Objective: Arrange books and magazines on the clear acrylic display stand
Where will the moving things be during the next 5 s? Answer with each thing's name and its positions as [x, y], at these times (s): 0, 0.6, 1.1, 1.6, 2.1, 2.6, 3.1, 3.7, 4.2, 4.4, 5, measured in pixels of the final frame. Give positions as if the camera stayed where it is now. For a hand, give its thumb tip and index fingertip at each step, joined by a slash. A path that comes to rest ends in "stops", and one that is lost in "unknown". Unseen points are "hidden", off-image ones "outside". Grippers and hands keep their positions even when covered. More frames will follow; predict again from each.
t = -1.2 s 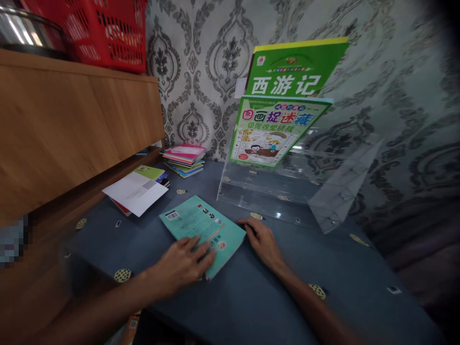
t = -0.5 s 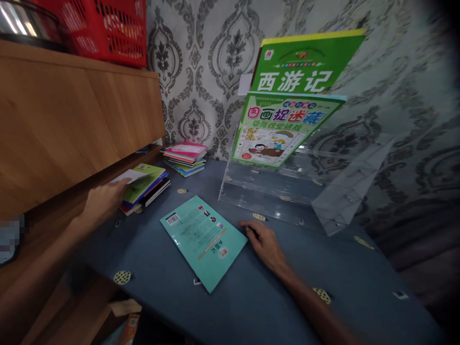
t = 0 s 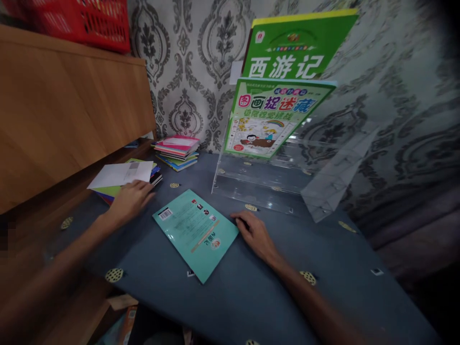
left hand: [155, 195]/[154, 192] [171, 221]/[171, 219] [173, 216]/[177, 206] [173, 216]/[177, 206] [187, 218]/[198, 209] [175, 215]/[181, 205] [177, 219]/[185, 211] [191, 270]/[206, 263] [192, 279]/[205, 266] [186, 285]/[200, 281] [190, 285]/[202, 266]
right hand: [237, 219]/[228, 218] [228, 216]/[223, 214] [172, 229]/[178, 211] [217, 238]/[221, 217] [220, 239]/[223, 218] [225, 244]/[221, 223] [229, 294]/[215, 262] [215, 305]/[207, 257] [208, 257]/[200, 229] [168, 280]/[156, 252] [178, 218]/[175, 203]

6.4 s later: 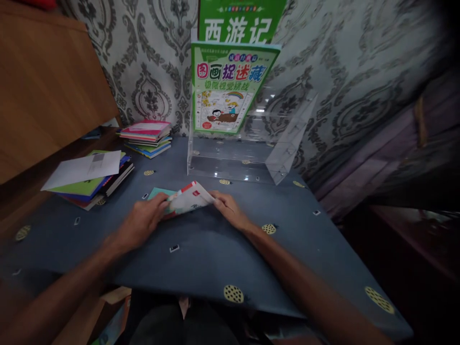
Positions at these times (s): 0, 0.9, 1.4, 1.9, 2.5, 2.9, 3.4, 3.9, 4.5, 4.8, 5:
teal and white Journey to the West book: [183, 199] [181, 214] [184, 219] [184, 220] [183, 220] [183, 221] [184, 220] [183, 222] [182, 218] [184, 215] [182, 219]
left hand: [167, 203]/[169, 208] [159, 200]/[152, 211] [159, 208]/[161, 201] [157, 209]/[150, 192] [162, 207]/[162, 197] [172, 191]/[175, 183] stops
right hand: [209, 199]/[197, 193] [196, 207]/[196, 209] [198, 203]/[198, 199] [146, 221]/[150, 197] [198, 185]/[190, 179] [188, 203]/[183, 190] [175, 227]/[167, 213] [184, 195]/[181, 184] [174, 243]/[179, 216] [129, 302]/[143, 246] [173, 280]/[184, 233]

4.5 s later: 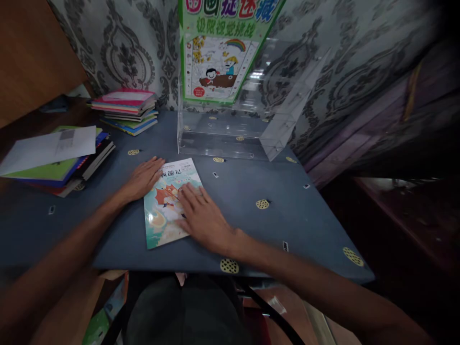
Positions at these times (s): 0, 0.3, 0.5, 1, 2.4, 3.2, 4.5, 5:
teal and white Journey to the West book: [174, 199] [177, 196] [175, 200] [173, 200] [183, 168] [192, 147] outside [233, 5]
left hand: [161, 172]/[165, 162] [161, 172]/[163, 162] [162, 172]/[164, 162] [140, 178]/[137, 169] [149, 157]/[160, 147] [162, 140]/[169, 133] outside [197, 5]/[197, 20]
right hand: [167, 225]/[171, 197] [123, 287]/[133, 231] [169, 260]/[178, 213] [187, 195]/[186, 178] [215, 164]/[209, 160] [223, 140]/[216, 141] outside [265, 17]/[263, 17]

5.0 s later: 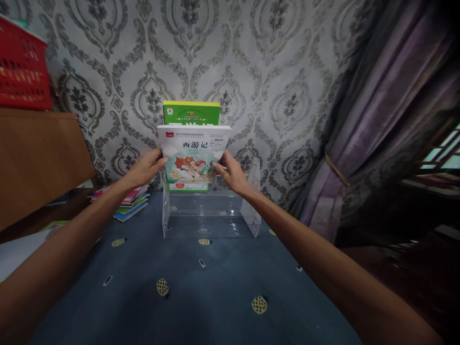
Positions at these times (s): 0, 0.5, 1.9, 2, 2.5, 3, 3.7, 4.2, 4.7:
teal and white Journey to the West book: [193, 156] [190, 166] stops
left hand: [171, 159]/[174, 160] [169, 166]/[169, 160] [168, 156]/[165, 152] [166, 151]/[162, 135] [165, 143]/[171, 129] [165, 155]/[165, 142] [165, 165]/[167, 164] [165, 166]/[168, 164] [164, 169]/[167, 168]
right hand: [210, 162]/[211, 158] [208, 170]/[211, 169] [204, 165]/[205, 165] [204, 163]/[206, 163] [208, 159]/[209, 159] [208, 164]/[209, 166] [207, 168]/[209, 171] [206, 168]/[210, 174] [206, 170]/[211, 176]

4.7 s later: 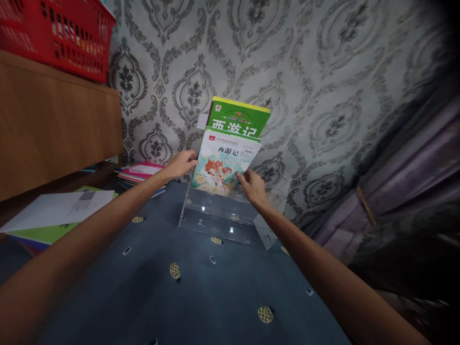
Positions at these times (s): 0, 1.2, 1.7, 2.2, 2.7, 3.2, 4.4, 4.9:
thin white booklet with gray stripe: [61, 208] [57, 212] [56, 213] [55, 214] [62, 216] [59, 217] [167, 278] [169, 290]
left hand: [196, 162]/[198, 161] [107, 219]/[101, 200] unknown
right hand: [236, 173]/[238, 179] [237, 187]/[237, 180] [238, 193]/[238, 182] [238, 198]/[235, 188] [226, 213]/[221, 203] [226, 214]/[222, 202] [206, 224]/[201, 213] [146, 268]/[145, 248]

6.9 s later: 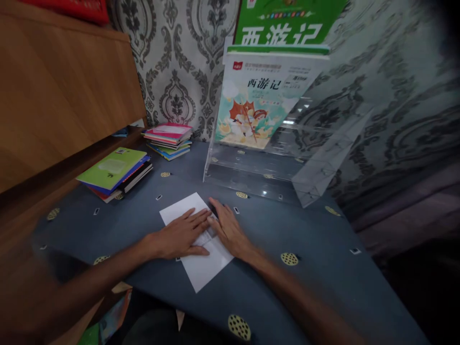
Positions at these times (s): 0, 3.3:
thin white booklet with gray stripe: [198, 238] [200, 198]
left hand: [210, 258]/[215, 223] [189, 210]/[194, 209]
right hand: [207, 219]/[205, 199] [218, 211]/[213, 222]

